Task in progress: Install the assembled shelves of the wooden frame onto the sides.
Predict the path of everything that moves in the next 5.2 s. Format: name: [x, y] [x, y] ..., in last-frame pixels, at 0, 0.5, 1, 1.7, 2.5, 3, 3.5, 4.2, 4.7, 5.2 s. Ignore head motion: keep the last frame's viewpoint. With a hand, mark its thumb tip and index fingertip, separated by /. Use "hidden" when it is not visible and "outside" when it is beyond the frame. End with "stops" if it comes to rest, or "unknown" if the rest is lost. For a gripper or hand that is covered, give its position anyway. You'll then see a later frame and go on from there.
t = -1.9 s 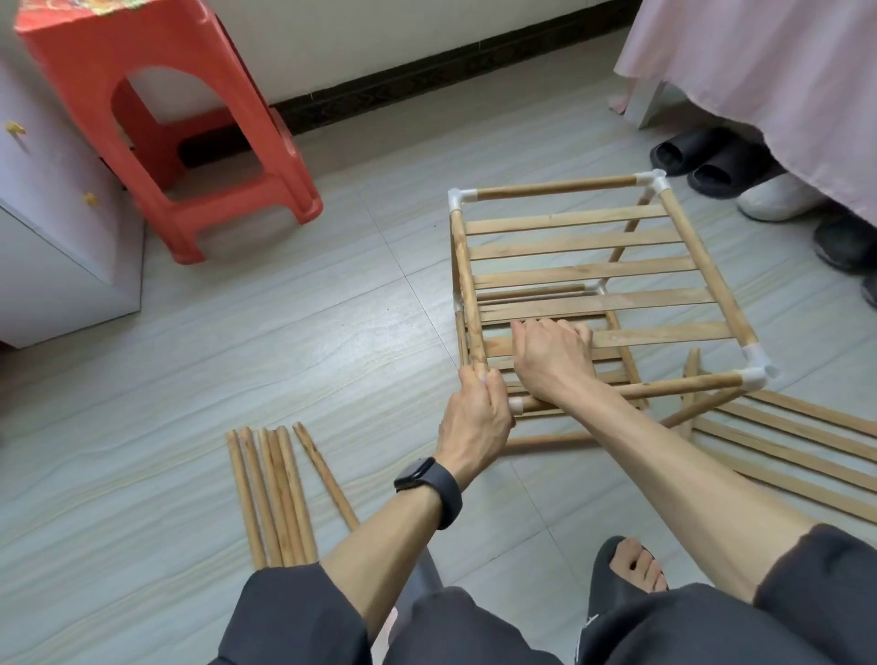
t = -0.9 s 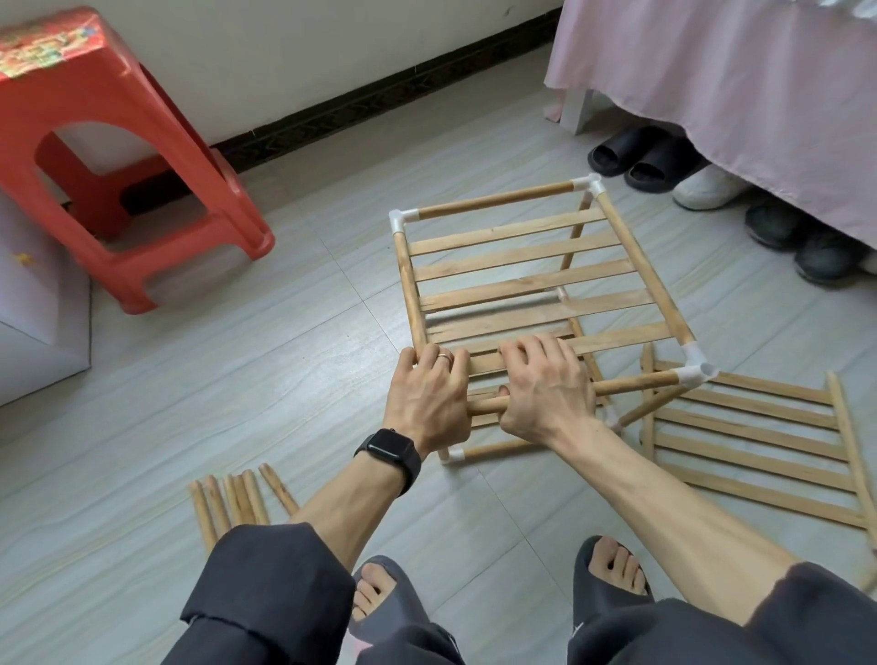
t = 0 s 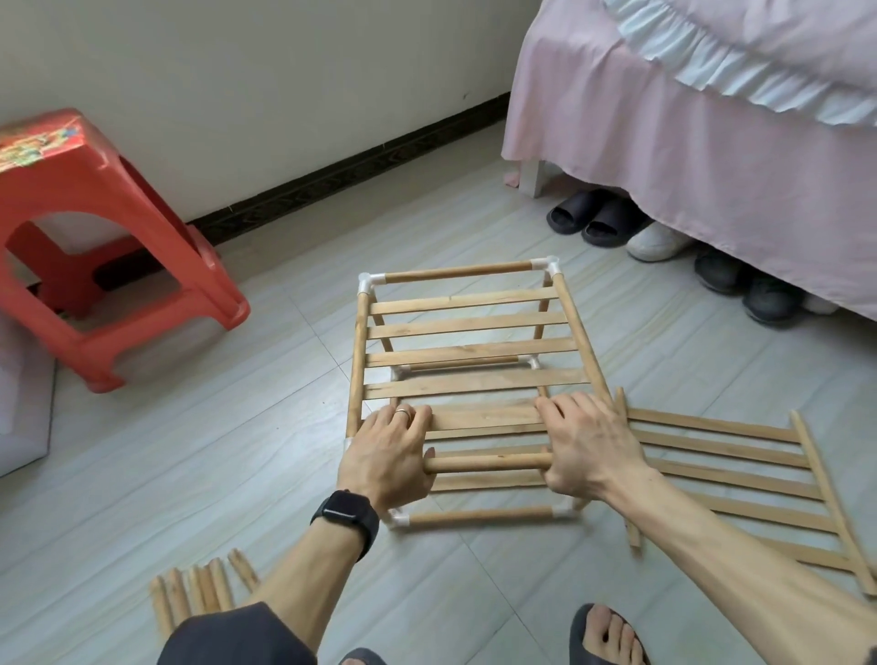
wooden slatted rack frame: [476, 381] [475, 381] [470, 376] [475, 371] [456, 375] [456, 375] [456, 375] [456, 375] [456, 375] [454, 384]
wooden rod: [198, 629] [198, 629] [198, 629] [198, 629] [198, 629] [212, 660] [168, 629] [441, 434] [759, 381] [729, 399]
wooden rod: [216, 619] [216, 619] [216, 619] [216, 619] [216, 619] [228, 635] [188, 601] [355, 462] [533, 467] [513, 466]
left hand: [425, 458]/[417, 431] [413, 469]/[412, 434] [418, 460]/[418, 431] [347, 461]/[359, 399] [284, 599]/[216, 637] [268, 627]/[256, 642] [239, 584]/[227, 587] [427, 417]/[420, 428] [536, 412]/[537, 437] [521, 428]/[521, 442]
right hand: [559, 460]/[546, 422] [569, 478]/[551, 411] [571, 446]/[553, 412] [456, 478]/[418, 407] [301, 498]/[328, 458] [303, 497]/[331, 462] [297, 508]/[319, 458] [459, 320]/[478, 363] [743, 330]/[734, 366] [714, 358]/[719, 387]

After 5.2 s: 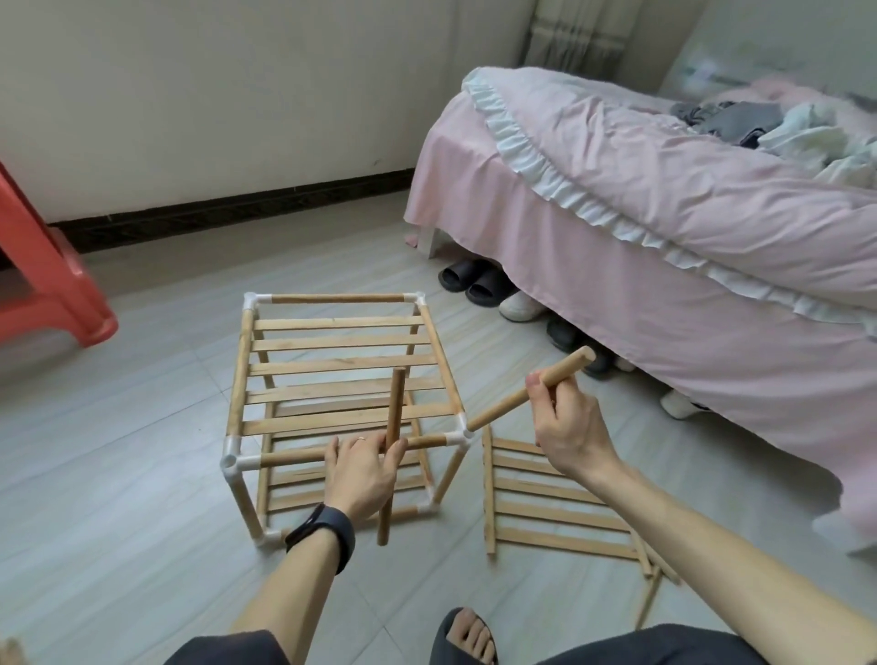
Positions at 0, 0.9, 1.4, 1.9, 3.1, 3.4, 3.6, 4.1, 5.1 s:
wooden slatted rack frame: [345, 404] [341, 399] [344, 402] [339, 393] [342, 383] [341, 386] [343, 387] [341, 388] [347, 414]
wooden rod: [530, 389] [492, 379] [504, 382] [481, 379] [474, 375] [474, 372] [483, 374] [489, 373] [490, 377]
wooden rod: [392, 455] [390, 467] [388, 449] [392, 413] [396, 402] [395, 402] [396, 404] [397, 405] [301, 442]
left hand: [401, 434]/[401, 448] [397, 434]/[394, 461] [397, 422]/[388, 445] [389, 433]/[374, 444] [391, 427]/[374, 435] [391, 431]/[376, 438] [393, 434]/[377, 440] [391, 434]/[375, 444] [338, 406]/[335, 413]
right hand: [531, 372]/[536, 394] [482, 356]/[495, 370] [537, 297]/[535, 327] [483, 309]/[513, 333] [496, 298]/[496, 341] [477, 301]/[499, 351] [476, 310]/[496, 360] [482, 328]/[496, 362] [467, 357]/[489, 368]

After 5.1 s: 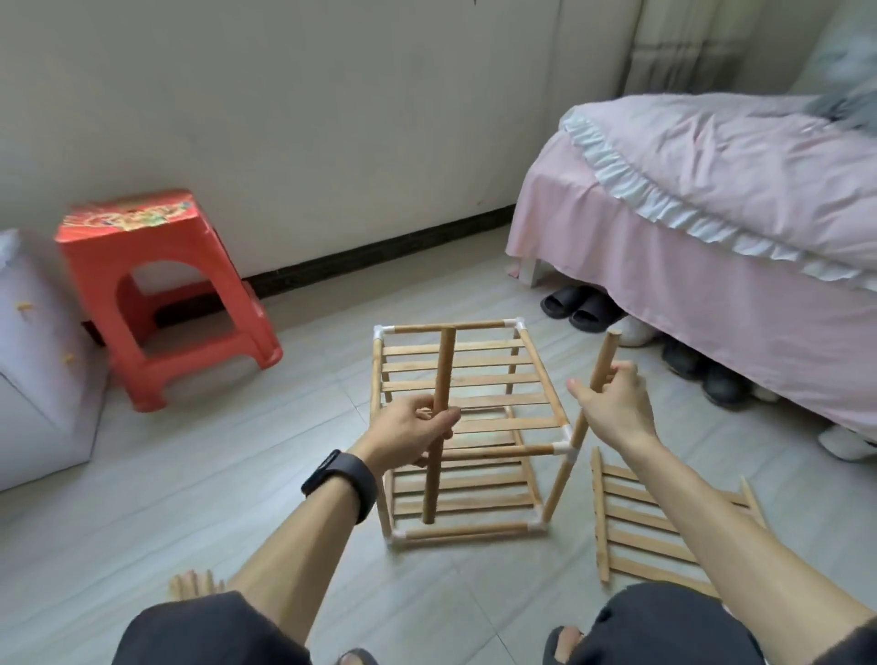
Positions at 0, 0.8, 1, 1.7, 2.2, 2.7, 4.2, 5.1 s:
wooden rod: [592, 391] [583, 405] [581, 406] [579, 408] [594, 398] [626, 364] [537, 293] [537, 293]
wooden rod: [438, 425] [664, 363] [647, 344] [635, 340] [492, 422] [510, 411] [645, 399] [634, 423]
left hand: [459, 408]/[456, 415] [600, 392]/[590, 391] [586, 393]/[577, 402] [562, 421]/[558, 403] [437, 471]/[420, 471] [513, 488]/[499, 499] [522, 480]/[506, 458] [522, 483]/[504, 471]
right hand: [570, 372]/[591, 383] [695, 381]/[713, 407] [691, 375]/[717, 402] [667, 378]/[691, 418] [528, 445]/[543, 454] [525, 447]/[529, 463] [609, 406]/[622, 427] [567, 447]/[579, 467]

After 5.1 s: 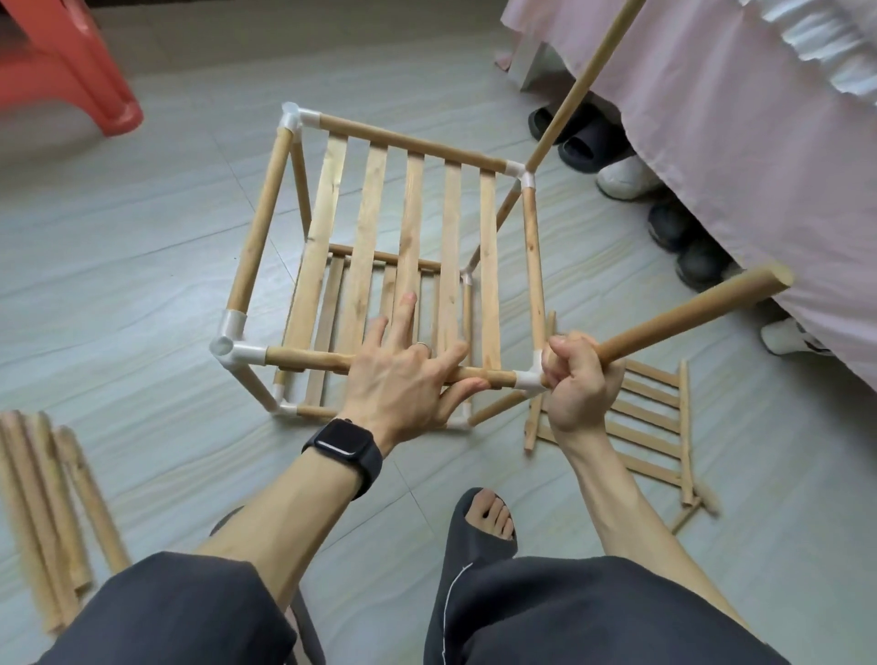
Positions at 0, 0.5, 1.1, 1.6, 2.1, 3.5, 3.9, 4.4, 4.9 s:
wooden slatted rack frame: [391, 274] [381, 276] [383, 268] [390, 287] [350, 311] [349, 266] stops
wooden rod: [586, 80] [586, 80] [586, 80] [586, 80] outside outside stops
wooden rod: [667, 326] [631, 314] [640, 318] [582, 288] [575, 142] [492, 45] stops
wooden rod: [93, 500] [93, 500] [93, 500] [93, 500] [93, 500] [93, 500] [93, 500] [73, 502] [33, 453]
left hand: [478, 377]/[454, 349] [466, 374]/[453, 327] [468, 375]/[450, 335] [319, 347]/[300, 303] [434, 404]/[421, 406] [82, 405]/[92, 408] [104, 517]/[69, 523] [101, 531]/[67, 532] [86, 457]/[71, 476]
right hand: [553, 340]/[569, 376] [540, 320]/[537, 363] [552, 318]/[562, 362] [572, 282]/[549, 335] [422, 374]/[437, 387] [221, 318]/[240, 267] [136, 391]/[179, 333] [141, 368]/[178, 314] [116, 378]/[155, 308]

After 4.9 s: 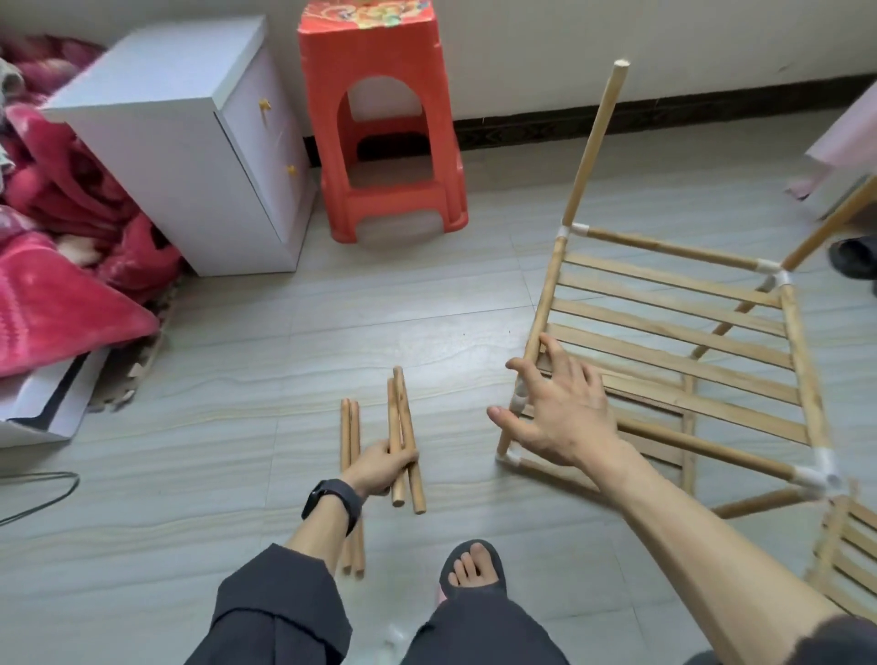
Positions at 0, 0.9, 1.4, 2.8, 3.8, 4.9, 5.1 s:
wooden slatted rack frame: [665, 370] [665, 370] [655, 373] [653, 354] [667, 370] [635, 393] [646, 388]
wooden rod: [595, 144] [595, 144] [595, 144] [595, 144] [595, 144] [474, 301] [498, 338]
wooden rod: [833, 222] [833, 222] [833, 222] [833, 222] [833, 222] [645, 164] [622, 165]
wooden rod: [410, 439] outside outside outside outside outside outside
wooden rod: [395, 441] outside [759, 422] [746, 399] [800, 390] [790, 396] [813, 382]
left hand: [418, 452]/[407, 462] [798, 427]/[753, 454] [710, 432]/[686, 383] [717, 432]/[673, 401] [677, 387]/[639, 360] [772, 572]/[725, 492] [790, 535]/[765, 479]
right hand: [490, 408]/[510, 367] outside outside outside [773, 419]/[758, 447] [772, 447]/[764, 424] [810, 425]/[789, 417]

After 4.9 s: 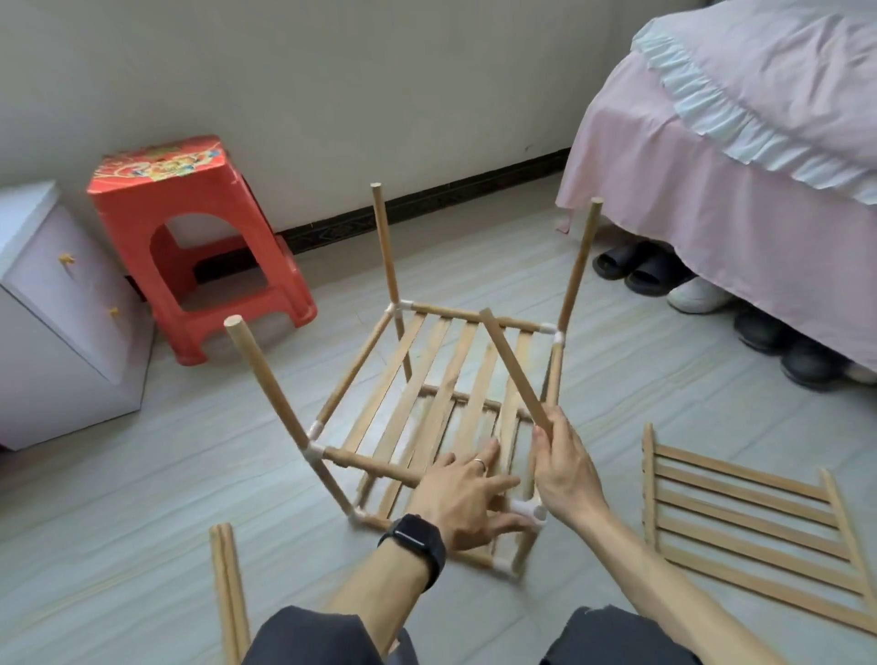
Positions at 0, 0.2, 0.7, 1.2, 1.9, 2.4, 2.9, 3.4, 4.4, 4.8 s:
wooden slatted rack frame: [438, 418] [450, 411] [458, 408] [449, 406] [452, 393] [448, 396] [452, 398] [468, 424] [466, 422] [475, 413]
wooden rod: [271, 387] [298, 413] [290, 398] [290, 398] [290, 398] [290, 398] [290, 398] [290, 398] [290, 398] [312, 330]
wooden rod: [386, 244] [367, 250] [363, 256] [363, 256] [363, 256] [363, 256] [363, 256] [363, 256] [363, 256] [471, 235]
wooden rod: [580, 267] [562, 248] [547, 242] [547, 242] [547, 242] [547, 242] [547, 242] [547, 242] [625, 285] [660, 316]
wooden rod: [523, 384] [540, 368] [679, 396] [689, 419] [656, 385] [620, 381] [628, 400] [609, 492] [609, 492] [519, 497]
left hand: [542, 523]/[523, 472] [565, 487]/[550, 451] [561, 473]/[552, 443] [565, 466]/[555, 438] [579, 462]/[563, 443] [565, 458]/[555, 439] [560, 465]/[552, 462] [562, 413]/[547, 377] [555, 437]/[538, 386] [517, 468]/[510, 452]
right hand: [538, 424]/[535, 409] [558, 399]/[552, 397] [623, 436]/[634, 422] [638, 406]/[648, 442] [599, 417]/[611, 444] [597, 368]/[606, 407] [588, 402]/[605, 438] [618, 452]/[589, 419] [617, 236]/[627, 254] [662, 240]/[663, 277]

